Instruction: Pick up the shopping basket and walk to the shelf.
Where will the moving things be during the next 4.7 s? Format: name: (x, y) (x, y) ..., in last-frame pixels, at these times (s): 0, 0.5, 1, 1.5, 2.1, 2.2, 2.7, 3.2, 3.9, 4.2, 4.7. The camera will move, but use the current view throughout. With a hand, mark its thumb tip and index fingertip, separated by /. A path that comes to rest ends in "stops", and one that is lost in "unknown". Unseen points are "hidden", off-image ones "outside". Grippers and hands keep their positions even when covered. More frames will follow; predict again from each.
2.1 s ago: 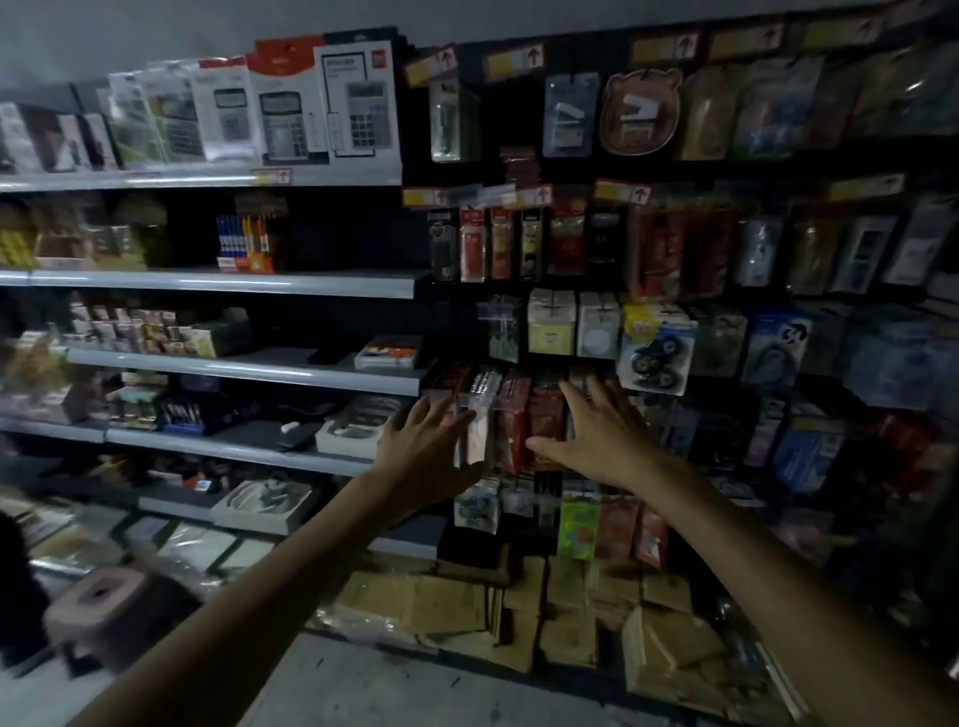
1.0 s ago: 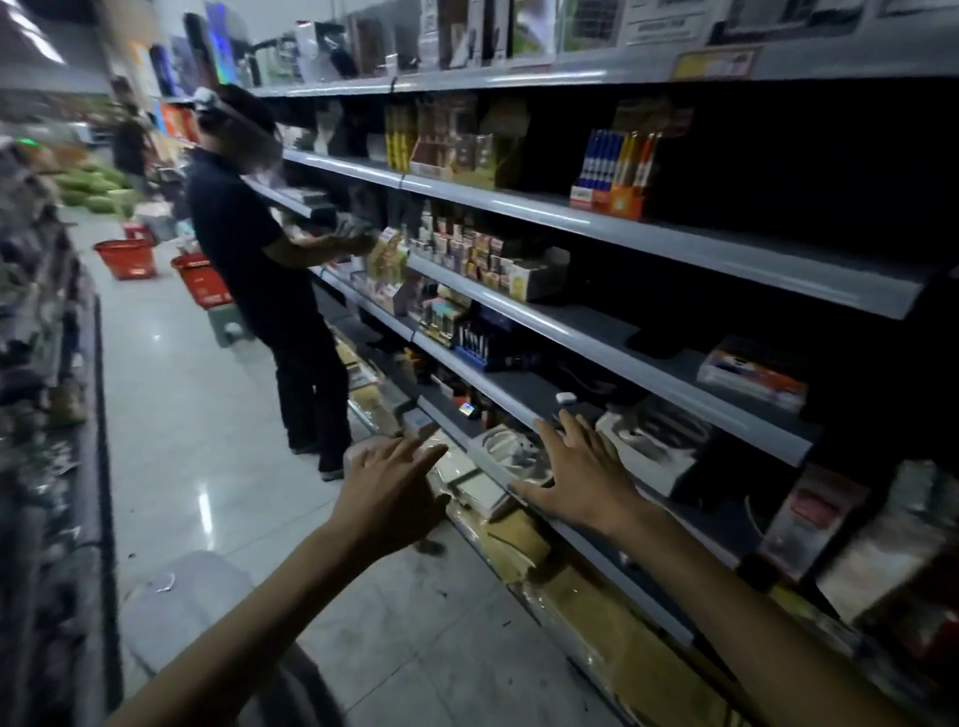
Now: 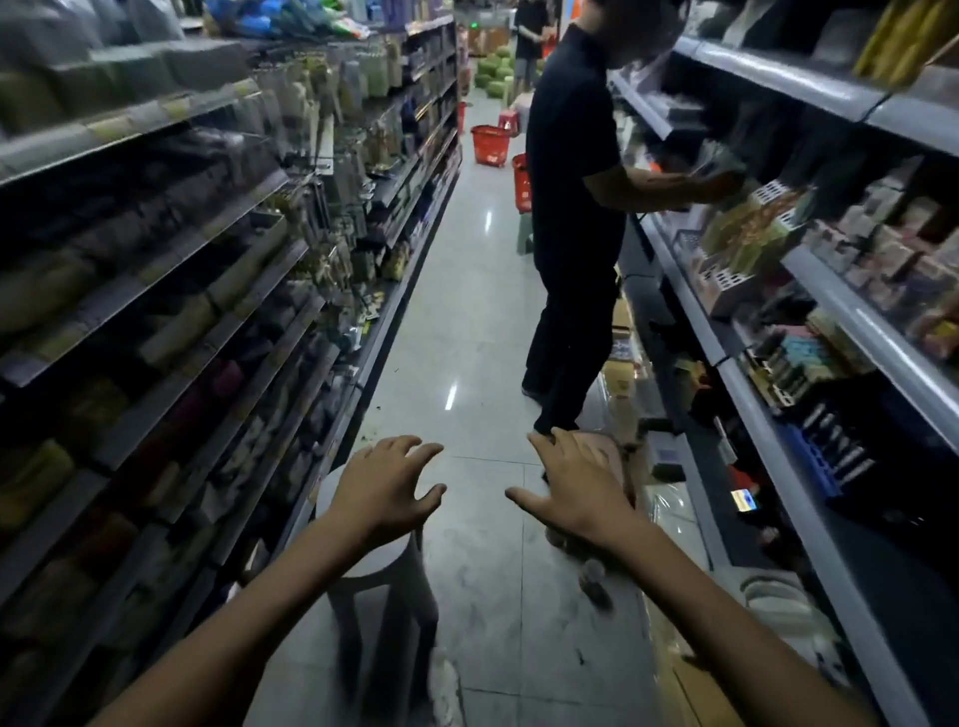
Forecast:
left hand: (445, 484)/(440, 440) (426, 362)/(422, 356) (448, 308)/(442, 304) (431, 236)/(426, 233) (423, 182)/(420, 181) (427, 178)/(424, 178) (439, 162)/(436, 163) (435, 148)/(434, 149) (453, 127)/(452, 128) (461, 117)/(459, 118) (461, 112)/(459, 113)
right hand: (505, 485)/(532, 431) (475, 356)/(490, 343) (494, 303)/(505, 300) (472, 242)/(480, 242) (455, 187)/(465, 192) (457, 183)/(467, 189) (462, 166)/(471, 174) (460, 151)/(469, 157) (478, 129)/(486, 136) (484, 120)/(490, 125) (484, 113)/(490, 117)

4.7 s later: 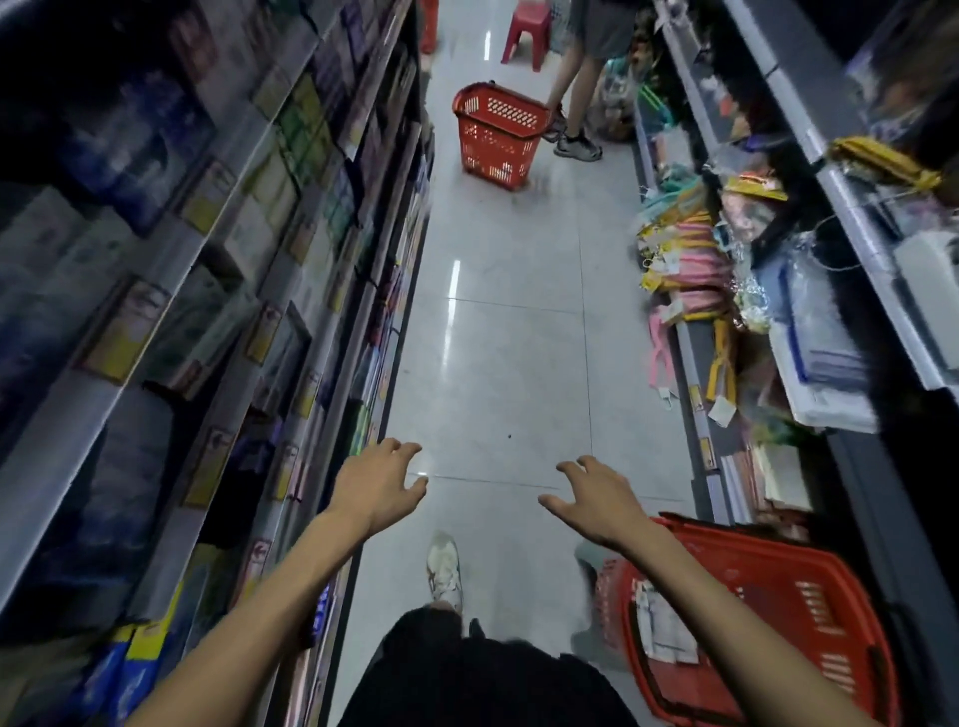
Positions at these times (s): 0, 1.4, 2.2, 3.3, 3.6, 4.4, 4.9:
red shopping basket with black handles: (499, 135) (499, 135) (499, 135) (499, 135) (503, 137) (497, 165) (499, 161)
left hand: (426, 478)/(418, 443) (467, 145)/(460, 143) (492, 57)/(486, 58) (473, 50)/(467, 54) (469, 88)/(463, 87) (465, 102)/(460, 92) (467, 90)/(459, 91)
right hand: (542, 495)/(562, 467) (528, 159)/(539, 163) (543, 69)/(551, 77) (528, 61)/(534, 68) (529, 99)/(531, 102) (536, 123)/(547, 129) (554, 105)/(562, 110)

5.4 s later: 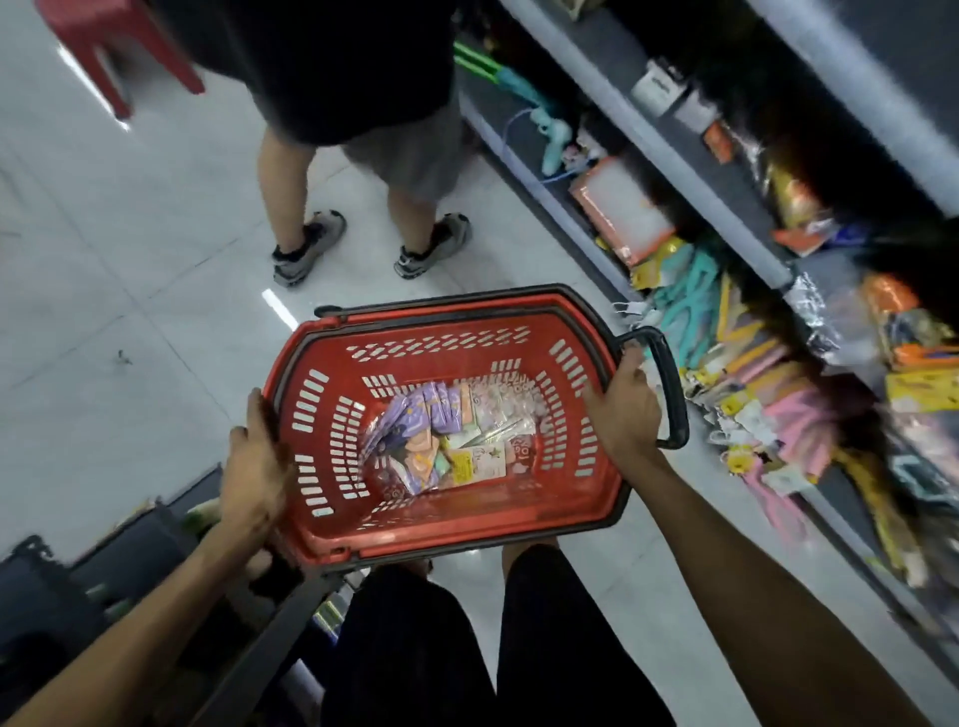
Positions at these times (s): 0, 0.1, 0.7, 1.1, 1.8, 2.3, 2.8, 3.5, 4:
red shopping basket with black handles: (447, 430) (468, 432) (684, 527) (822, 682) outside outside outside outside outside
left hand: (316, 440)/(270, 394) (341, 434)/(296, 369) (724, 408)/(765, 349) outside outside outside outside outside outside
right hand: (590, 383)/(629, 351) (637, 413)/(682, 386) outside outside outside outside outside outside outside

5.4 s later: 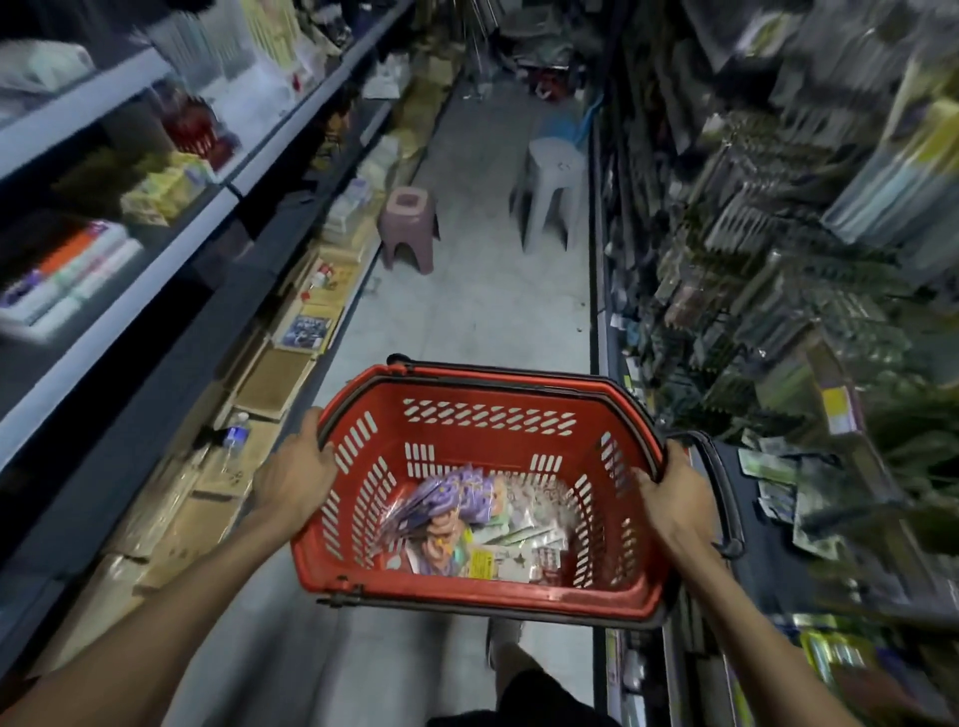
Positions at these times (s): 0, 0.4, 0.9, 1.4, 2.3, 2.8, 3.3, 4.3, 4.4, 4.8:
red shopping basket with black handles: (482, 492) (520, 356) (494, 246) (507, 181) (541, 136) (534, 112) (542, 91) (559, 94) stops
left hand: (328, 440)/(320, 422) (393, 317)/(382, 299) (394, 220)/(388, 211) (445, 134)/(431, 141) (514, 107)/(519, 102) (532, 86)/(543, 77) (554, 70)/(558, 66) (592, 72)/(601, 70) (599, 72)/(609, 70) (600, 68)/(617, 67)
right hand: (632, 470)/(658, 457) (637, 339)/(661, 324) (582, 233)/(604, 224) (582, 192)/(605, 188) (588, 156)/(608, 161) (558, 135)/(568, 137) (549, 110)/(553, 114) (544, 113)/(540, 123) (539, 110)/(535, 120) (522, 104)/(514, 112)

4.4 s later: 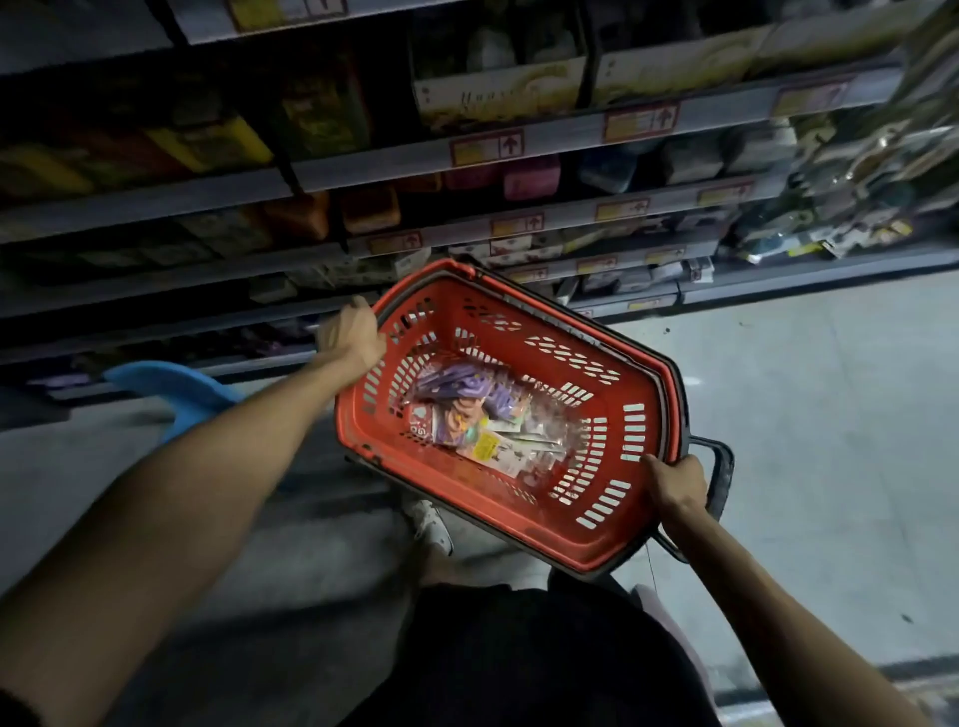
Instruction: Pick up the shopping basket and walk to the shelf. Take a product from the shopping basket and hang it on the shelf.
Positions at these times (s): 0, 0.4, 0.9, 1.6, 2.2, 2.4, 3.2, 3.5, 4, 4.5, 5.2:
red shopping basket with black handles: (509, 417) (478, 439) (460, 448) (447, 469) (411, 416) (397, 373) (384, 349) (379, 352) (371, 353) (372, 339) (372, 339)
left hand: (380, 332)/(354, 309) (364, 332)/(363, 283) (399, 501)/(324, 481) (387, 533)/(381, 537) (309, 452)/(315, 462) (298, 408)/(303, 420) (332, 423)/(304, 381) (333, 422)/(322, 392) (304, 425)/(312, 389) (319, 347)/(333, 340) (327, 339)/(341, 343)
right hand: (644, 457)/(654, 461) (584, 518)/(597, 532) (545, 536)/(570, 540) (563, 536)/(592, 528) (514, 449)/(539, 439) (497, 403)/(523, 392) (470, 426)/(492, 383) (420, 453)/(451, 431) (425, 457)/(452, 430) (369, 404)/(384, 399) (406, 356)/(421, 349)

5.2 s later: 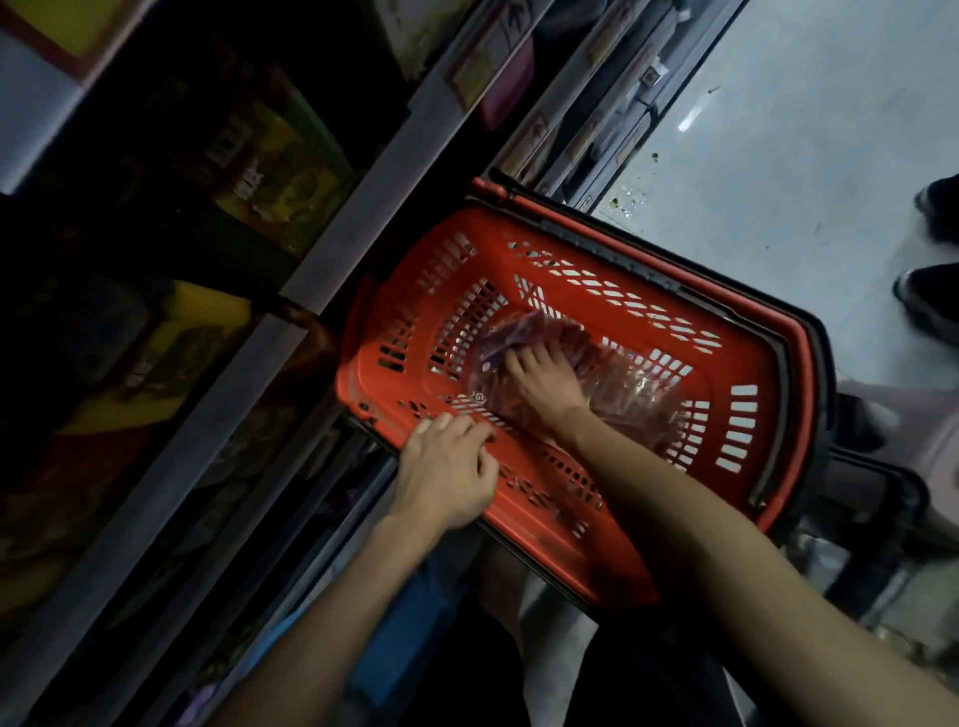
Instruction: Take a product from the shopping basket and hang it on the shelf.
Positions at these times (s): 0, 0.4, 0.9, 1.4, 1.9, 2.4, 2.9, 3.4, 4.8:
purple stationery packet: (512, 345) (516, 365) (527, 385) (495, 388) (451, 375) (457, 378) (443, 373) (514, 406) hidden
purple stationery packet: hidden hidden hidden hidden (506, 344) (506, 344) (533, 359) (600, 390) hidden
left hand: (482, 450)/(485, 439) (480, 450)/(483, 441) (480, 450)/(486, 439) (506, 407)/(457, 377) (469, 389)/(440, 399) (474, 388)/(449, 396) (464, 387)/(440, 376) (506, 374)/(561, 393) unknown
right hand: (532, 388)/(531, 367) (581, 424)/(578, 415) (549, 416)/(571, 380) (507, 414)/(500, 398) (513, 372)/(506, 337) (566, 393)/(550, 375) (580, 443)/(573, 400) (609, 477)/(595, 424) unknown

